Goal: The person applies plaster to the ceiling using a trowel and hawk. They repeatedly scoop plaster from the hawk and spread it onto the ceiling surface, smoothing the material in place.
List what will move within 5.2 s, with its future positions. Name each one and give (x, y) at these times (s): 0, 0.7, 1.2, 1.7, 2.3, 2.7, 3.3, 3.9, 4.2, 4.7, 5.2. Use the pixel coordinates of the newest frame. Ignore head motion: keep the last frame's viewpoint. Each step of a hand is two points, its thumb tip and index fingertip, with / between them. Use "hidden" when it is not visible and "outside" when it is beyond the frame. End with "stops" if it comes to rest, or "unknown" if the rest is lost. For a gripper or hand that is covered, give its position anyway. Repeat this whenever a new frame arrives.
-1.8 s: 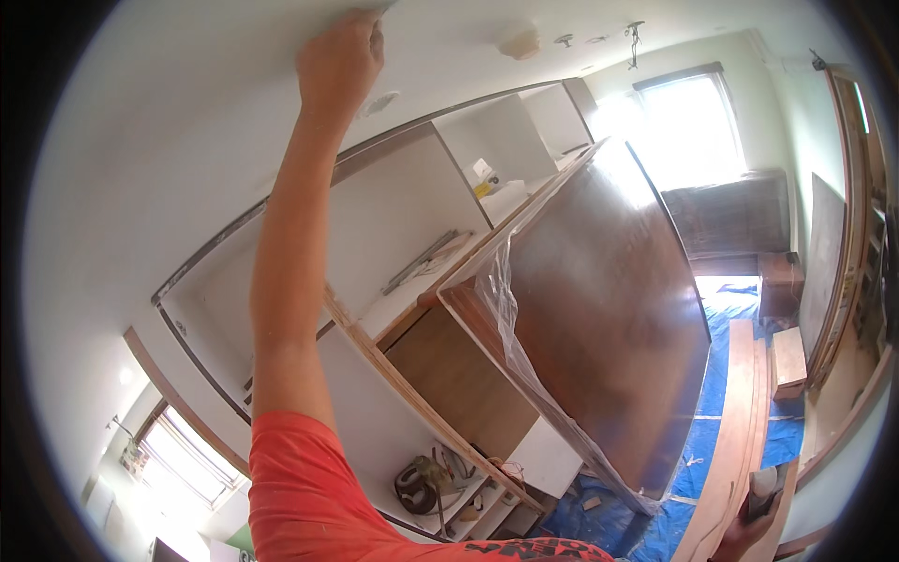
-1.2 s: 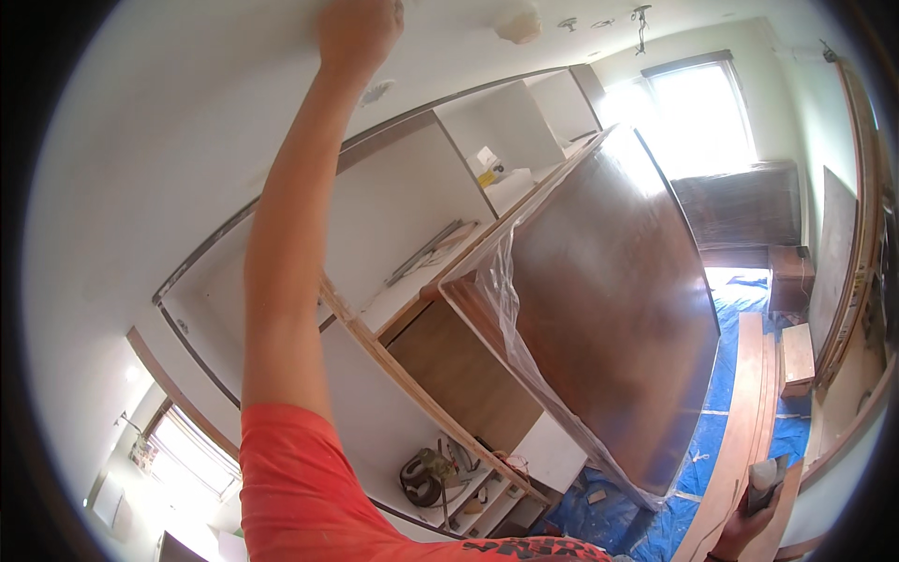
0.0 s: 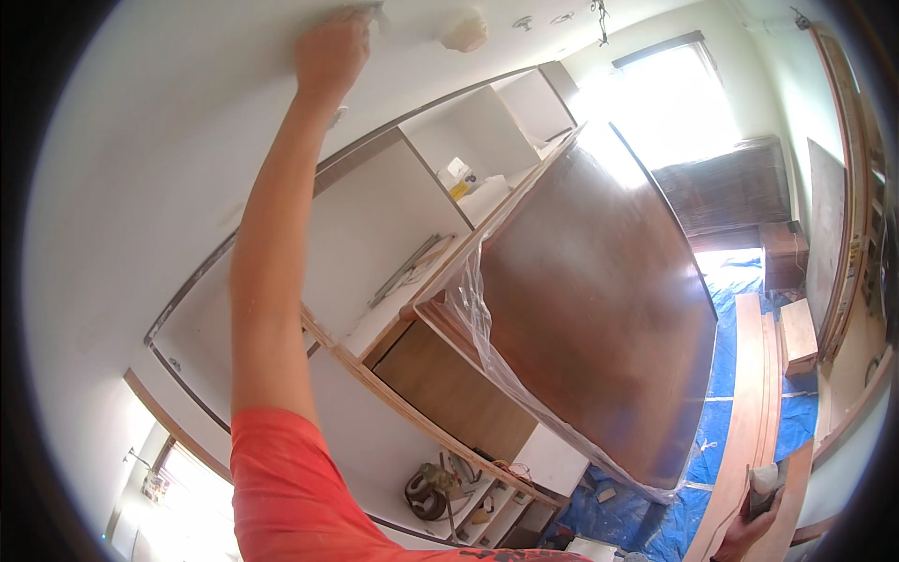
wide metal plastering blade: (368, 14) (344, 56) (341, 37) (318, 39) hidden hidden (280, 47) (408, 36) (338, 32) (348, 73) (361, 8)
dark metal plaster hawk plate: (764, 488) (788, 496) (801, 516) (797, 524) (757, 501) (752, 500) (755, 503) (771, 486) (781, 487) (794, 492) hidden
left hand: (362, 21)/(364, 9) (325, 70)/(317, 68) (337, 33)/(323, 42) (308, 62)/(309, 46) outside/(325, 3) outside (272, 59)/(252, 59) (400, 42)/(387, 37) (347, 27)/(332, 30) (360, 65)/(343, 63) outside/(337, 25)
right hand: (767, 491)/(784, 474) (792, 494)/(802, 479) unknown

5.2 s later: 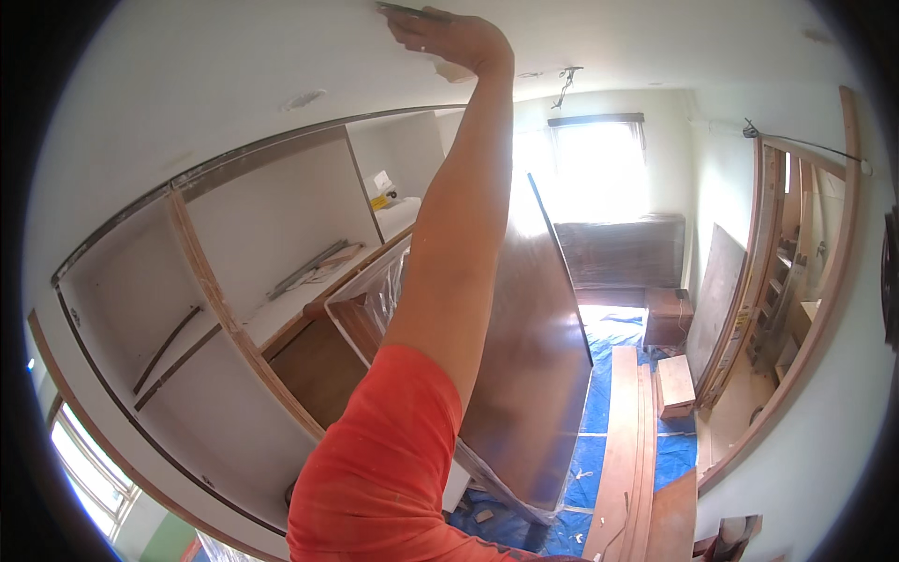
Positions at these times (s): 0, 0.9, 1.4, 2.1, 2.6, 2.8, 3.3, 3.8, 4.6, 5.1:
wide metal plastering blade: (413, 13) (356, 54) (312, 31) (365, 37) (378, 28) (388, 25) (421, 45) (439, 9) (439, 16) (446, 17)
dark metal plaster hawk plate: (736, 537) (723, 549) (711, 537) (684, 509) (677, 509) (679, 512) (684, 513) (680, 510) stops
left hand: (425, 10)/(383, 16) (369, 31)/(358, 34) (323, 32)/(315, 23) (359, 47)/(370, 38) (376, 36)/(358, 35) (379, 33)/(361, 32) (418, 49)/(412, 36) (429, 17)/(420, 8) (432, 25)/(423, 18) (435, 22)/(429, 17)
right hand: (745, 535)/(740, 525) (732, 554)/(735, 538) (704, 537)/(720, 524) (688, 508)/(695, 495) (675, 509)/(685, 494) (674, 512)/(686, 498) (678, 517)/(693, 504) (670, 514)/(688, 500) (680, 507)/(693, 497) (691, 510)/(697, 505)

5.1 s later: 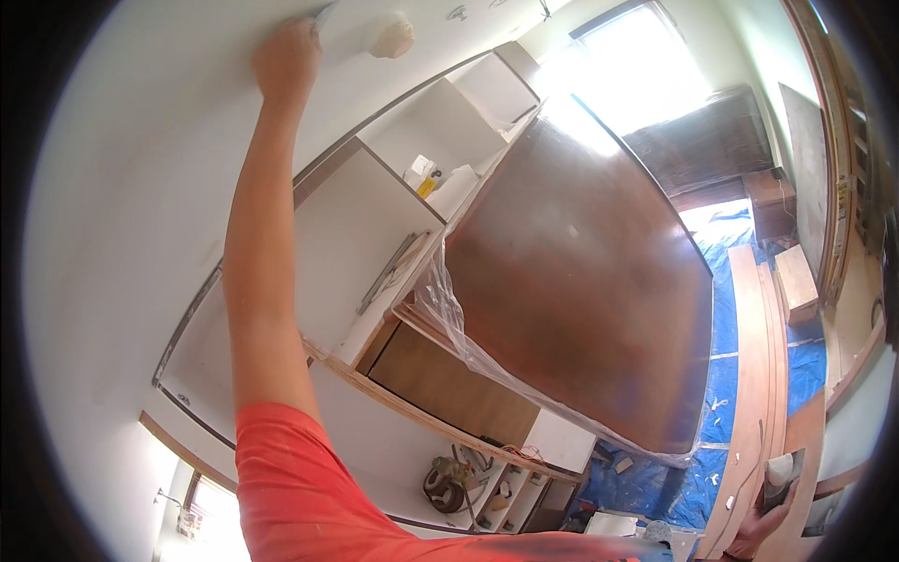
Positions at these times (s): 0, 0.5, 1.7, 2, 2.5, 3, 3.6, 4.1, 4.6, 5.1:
wide metal plastering blade: (323, 17) (462, 190) (414, 528) (420, 532) (403, 538) (410, 517) (358, 498) (107, 351) hidden hidden
dark metal plaster hawk plate: (781, 478) (773, 465) (470, 484) (450, 500) (444, 525) (462, 488) (481, 493) (593, 486) (664, 457) (679, 432)
left hand: (314, 30)/(310, 28) (467, 199)/(469, 182) (401, 522)/(408, 514) (405, 528)/(411, 520) (405, 557)/(396, 551) (403, 521)/(407, 512) (358, 502)/(355, 492) (110, 361)/(103, 349) (114, 224)/(113, 213) (118, 194)/(118, 186)
right hand: (796, 483)/(806, 472) (792, 469)/(789, 451) (480, 475)/(482, 456) (462, 509)/(464, 489) (444, 513)/(427, 516) (471, 483)/(465, 476) (494, 488)/(488, 473) (622, 484)/(609, 469) (696, 452)/(681, 440) (710, 422)/(693, 413)

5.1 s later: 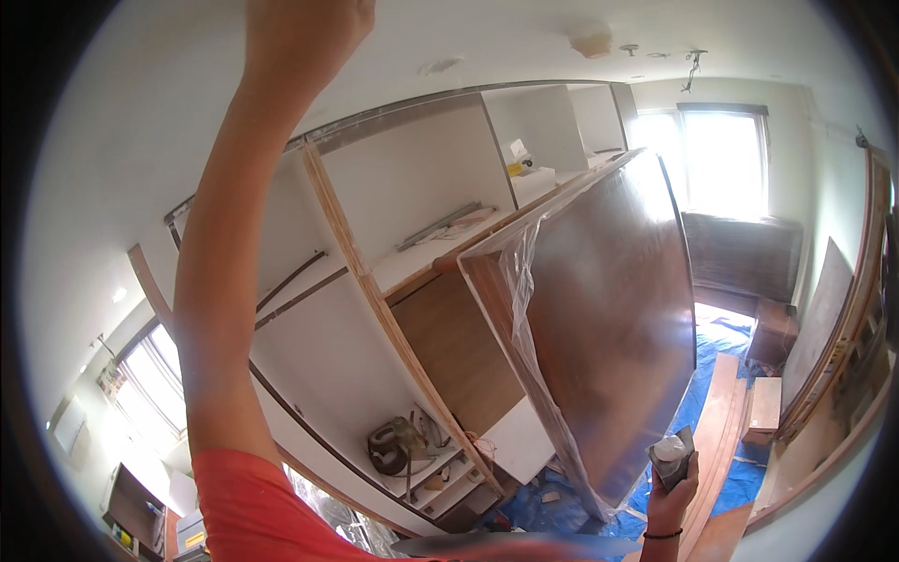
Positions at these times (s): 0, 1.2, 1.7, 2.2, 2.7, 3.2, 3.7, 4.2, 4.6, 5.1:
wide metal plastering blade: hidden hidden hidden (213, 53) (402, 336) (526, 459) (556, 464) (226, 86) (187, 53) (372, 9)
dark metal plaster hawk plate: (671, 457) (666, 446) (659, 442) (656, 443) (648, 441) (613, 460) (638, 432) (703, 432) hidden hidden
left hand: outside (164, 36)/(163, 39) (209, 16)/(217, 11) (192, 67)/(182, 65) (229, 87)/(228, 78) (519, 469)/(522, 453) (539, 483)/(562, 463) (255, 102)/(211, 97) (214, 34)/(162, 29) (400, 22)/outside
right hand: (699, 455)/(686, 445) (660, 454)/(675, 434) (647, 453)/(663, 428) (676, 440)/(665, 427) (652, 444)/(664, 423) (641, 456)/(634, 446) (660, 436)/(658, 418) (735, 439)/(727, 417) unknown

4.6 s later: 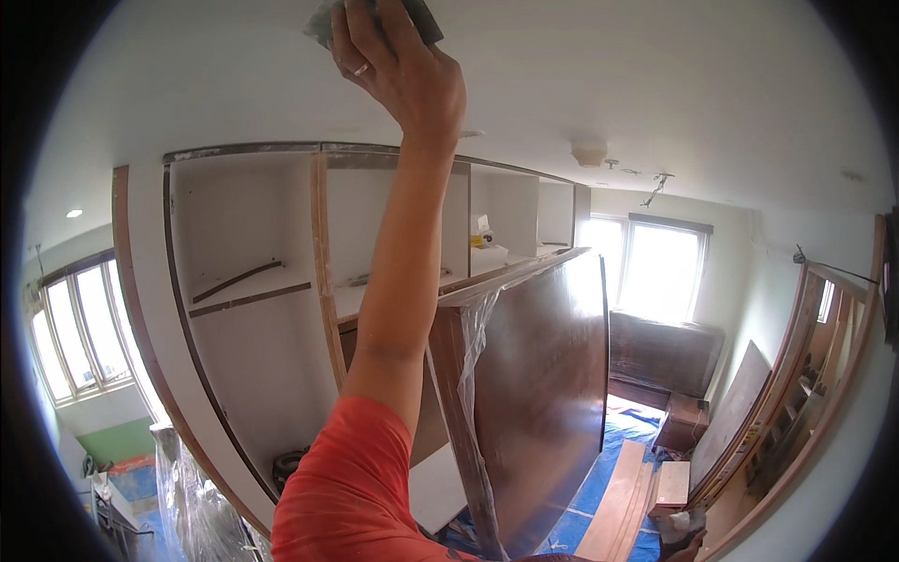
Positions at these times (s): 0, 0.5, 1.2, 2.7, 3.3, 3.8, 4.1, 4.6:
wide metal plastering blade: (374, 21) (489, 83) (471, 54) (512, 78) (565, 163) (592, 118) (577, 136) (575, 125)
dark metal plaster hawk plate: hidden hidden hidden (676, 539) (675, 560) outside outside outside
left hand: (401, 26)/outside (497, 102)/(502, 60) (486, 82)/(495, 36) (525, 98)/(532, 66) (556, 154)/(557, 142) (572, 99)/(575, 93) (561, 124)/(560, 113) (557, 102)/(568, 96)

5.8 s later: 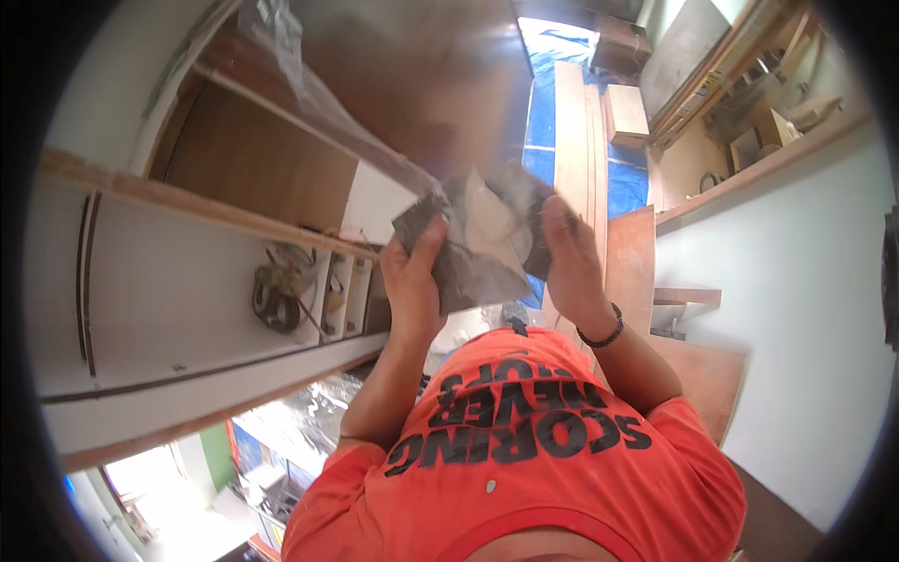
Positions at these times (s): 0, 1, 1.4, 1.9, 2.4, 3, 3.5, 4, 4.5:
wide metal plastering blade: (461, 263) (385, 287) (337, 234) hidden hidden hidden hidden hidden hidden
dark metal plaster hawk plate: (506, 218) (460, 223) (546, 164) (661, 246) (696, 289) (698, 293) (698, 288) (699, 282) (704, 288)
left hand: (429, 218)/(432, 202) (406, 317)/(404, 275) (341, 269)/(323, 236) unknown
right hand: (550, 221)/(542, 192) (475, 206)/(464, 194) (574, 169)/(566, 144) (694, 251)/(679, 230) (724, 306)/(712, 288) (724, 309)/(715, 292) (723, 304)/(715, 286) (725, 298)/(716, 279) (730, 304)/(721, 281)

